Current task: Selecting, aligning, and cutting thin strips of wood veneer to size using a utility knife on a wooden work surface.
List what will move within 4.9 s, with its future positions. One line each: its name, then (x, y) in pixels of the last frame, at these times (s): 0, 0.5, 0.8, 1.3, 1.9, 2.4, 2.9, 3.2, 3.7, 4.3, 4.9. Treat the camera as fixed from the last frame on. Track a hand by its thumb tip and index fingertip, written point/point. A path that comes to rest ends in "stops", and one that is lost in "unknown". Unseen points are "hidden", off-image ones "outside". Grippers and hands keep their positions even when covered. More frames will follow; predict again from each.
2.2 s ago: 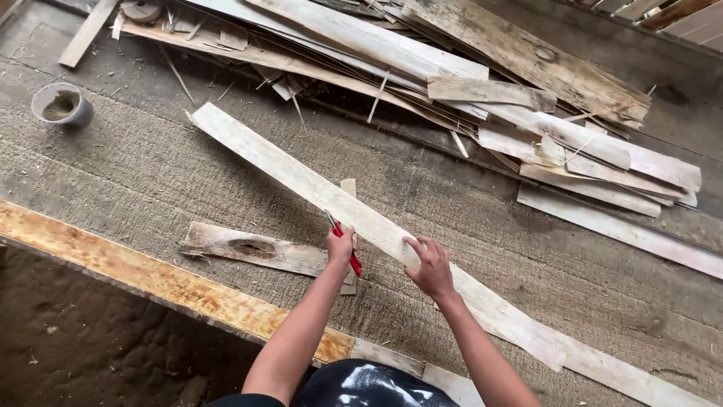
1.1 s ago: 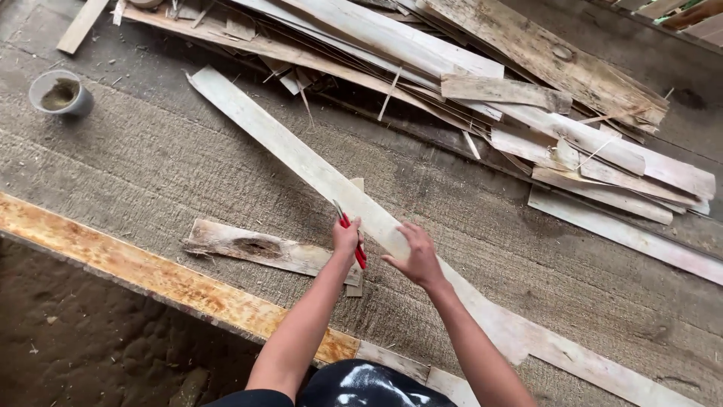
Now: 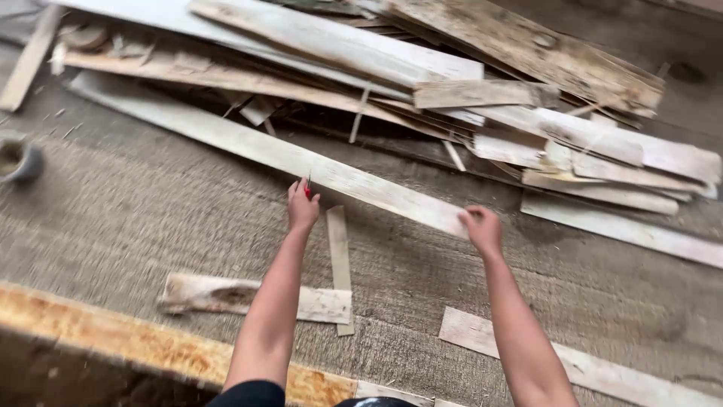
long pale veneer strip: (277, 154) (263, 139) (258, 142) (252, 162) (248, 144) (238, 194) (289, 258) (310, 283) (354, 307) (366, 302) (369, 263)
red utility knife: (308, 191) (318, 184) (307, 194) (303, 209) (292, 198) (307, 232) (340, 280) (370, 292) (431, 322) (498, 341) (477, 373)
left hand: (318, 197)/(305, 179) (332, 184)/(315, 168) (318, 178)/(296, 174) (301, 197)/(294, 198) (292, 178)/(281, 176) (315, 215)/(309, 220) (355, 276)/(360, 270) (392, 289)/(390, 286) (440, 315)/(440, 309) (369, 320)/(384, 293) (403, 284)/(408, 264)
right hand: (460, 216)/(464, 210) (438, 211)/(452, 184) (433, 219)/(439, 197) (427, 251)/(427, 218) (419, 228)/(418, 199) (463, 294)/(457, 277) (504, 355)/(502, 347) (464, 347)/(470, 341) (453, 323)/(449, 322) (513, 330)/(503, 329) (466, 354)/(462, 347)

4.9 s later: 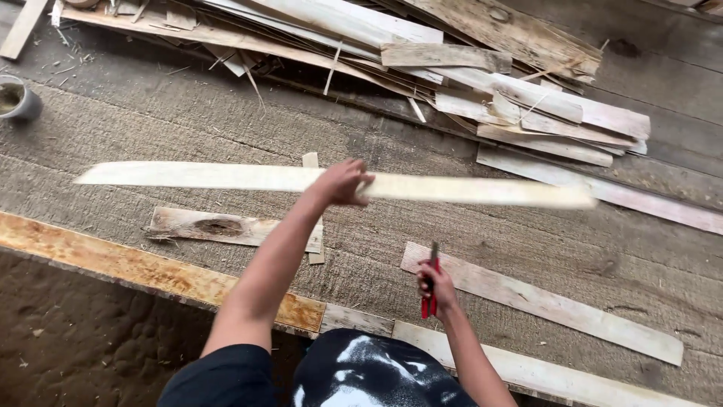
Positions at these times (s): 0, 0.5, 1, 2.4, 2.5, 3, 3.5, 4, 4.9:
long pale veneer strip: (337, 183) (369, 120) (315, 128) (187, 195) (188, 196) (190, 200) (198, 202) (233, 197) (224, 171)
red utility knife: (430, 283) (365, 268) (375, 241) (318, 217) (319, 218) (316, 216) (334, 231) (439, 217) (344, 229)
veneer piece with dark knot: (235, 228) (235, 228) (235, 228) (251, 227) (248, 229) (248, 226) (255, 227) (379, 159) (391, 162)
short narrow veneer strip: (313, 207) (313, 207) (313, 207) (309, 199) (300, 204) (297, 202) (295, 205) (427, 170) (436, 173)
left hand: (366, 201)/(370, 186) (378, 74)/(383, 68) (298, 80)/(284, 70) (231, 243)/(206, 234) (231, 242)/(207, 232) (229, 250)/(206, 240) (238, 247)/(217, 239) (257, 231)/(237, 223) (271, 210)/(253, 193)
right hand: (420, 266)/(418, 263) (340, 265)/(343, 256) (355, 254)/(358, 247) (297, 246)/(325, 224) (296, 245)/(322, 223) (298, 244)/(317, 226) (307, 234)/(316, 231) (427, 205)/(431, 203) (338, 249)/(337, 239)

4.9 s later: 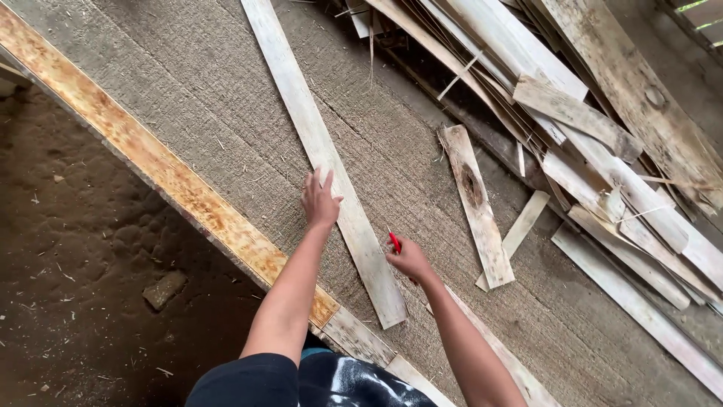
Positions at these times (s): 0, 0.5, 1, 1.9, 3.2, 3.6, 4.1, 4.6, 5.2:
long pale veneer strip: (313, 136) (313, 132) (315, 133) (318, 138) (321, 146) (323, 149) (326, 155) (331, 162) (333, 169)
red utility knife: (396, 244) (356, 166) (345, 164) (354, 181) (369, 215) (376, 229) (380, 240) (392, 266) (401, 286)
left hand: (340, 196)/(330, 171) (349, 204)/(339, 169) (346, 203)/(341, 171) (343, 202)/(340, 168) (360, 209)/(351, 189) (362, 231)/(354, 197) (372, 251)/(370, 217) (370, 256)/(377, 226) (377, 270)/(380, 240)
right hand: (383, 262)/(385, 250) (351, 177)/(357, 176) (340, 176)/(346, 175) (349, 196)/(357, 194) (368, 228)/(373, 224) (375, 242)/(380, 238) (380, 254)/(384, 251) (389, 281)/(394, 275) (398, 302)/(403, 296)

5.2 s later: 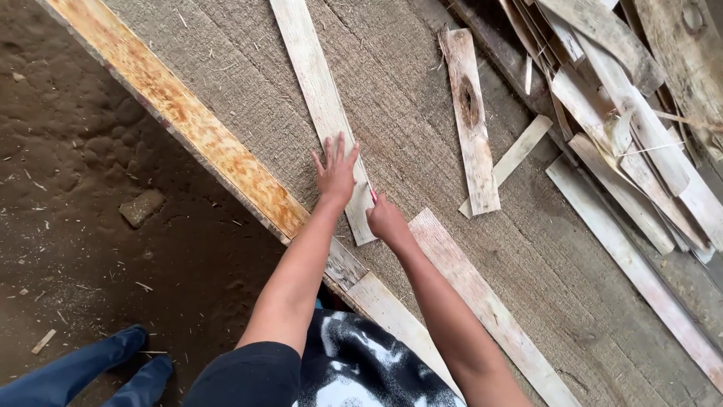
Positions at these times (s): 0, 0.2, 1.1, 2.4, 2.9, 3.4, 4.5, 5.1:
long pale veneer strip: (307, 54) (307, 59) (304, 51) (320, 88) (316, 84) (311, 66) (307, 47) outside
red utility knife: (374, 197) (374, 195) (373, 195) (386, 236) (408, 253) (396, 213) (408, 251) (432, 225)
left hand: (351, 179)/(356, 147) (360, 200)/(366, 165) (363, 203)/(363, 164) (364, 215)/(369, 180) (364, 214)/(367, 175) (366, 218)/(347, 174) (388, 240)/(391, 235) (416, 208)/(408, 213)
right hand: (369, 212)/(376, 209) (369, 209)/(377, 208) (370, 207)/(375, 207) (384, 247)/(388, 246) (400, 267)/(404, 263) (378, 229)/(388, 224) (388, 246)/(393, 243) (417, 218)/(421, 215)

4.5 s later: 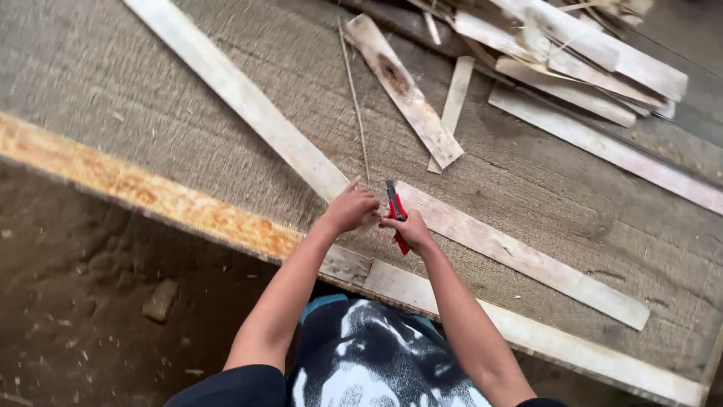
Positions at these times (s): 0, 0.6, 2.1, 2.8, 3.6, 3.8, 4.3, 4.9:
long pale veneer strip: (232, 85) (184, 42) (113, 118) (130, 116) (132, 118) (130, 118) (129, 119) (127, 129)
red utility knife: (398, 218) (408, 186) (363, 144) (347, 125) (342, 120) (343, 128) (366, 139) (368, 151)
left hand: (378, 217)/(379, 212) (391, 180)/(386, 187) (348, 146)/(345, 150) (335, 142)/(332, 114) (331, 143)/(335, 114) (333, 145)/(335, 114) (333, 159)/(339, 121) (344, 149)/(348, 148)
right hand: (379, 222)/(382, 218) (392, 186)/(395, 182) (350, 145)/(350, 143) (346, 133)/(349, 136) (333, 133)/(338, 141) (335, 138)/(343, 145) (355, 133)/(357, 136) (355, 145)/(355, 145)

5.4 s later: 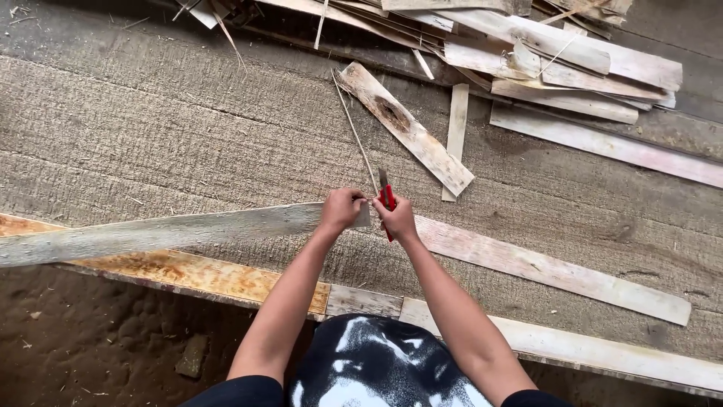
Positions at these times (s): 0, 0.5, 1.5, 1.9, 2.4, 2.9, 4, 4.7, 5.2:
red utility knife: (386, 205) (386, 208) (363, 187) (361, 187) (361, 187) (367, 200) (392, 204) (444, 167) (387, 194)
thin wood sliver: (355, 132) (355, 132) (355, 132) (355, 132) (355, 132) (355, 132) (355, 132) (355, 132) (354, 148)
left hand: (363, 203)/(365, 203) (356, 196)/(361, 191) (352, 209)/(350, 182) (352, 211)/(351, 181) (352, 211)/(350, 181) (352, 213)/(348, 181) (366, 209)/(371, 205) (369, 214)/(371, 210) (353, 242)/(361, 209)
right hand: (374, 202)/(375, 204) (375, 200)/(375, 204) (358, 198)/(363, 204) (358, 200)/(362, 205) (357, 200)/(362, 205) (364, 215)/(365, 224) (373, 202)/(378, 197) (427, 159)/(432, 153) (376, 206)/(377, 204)

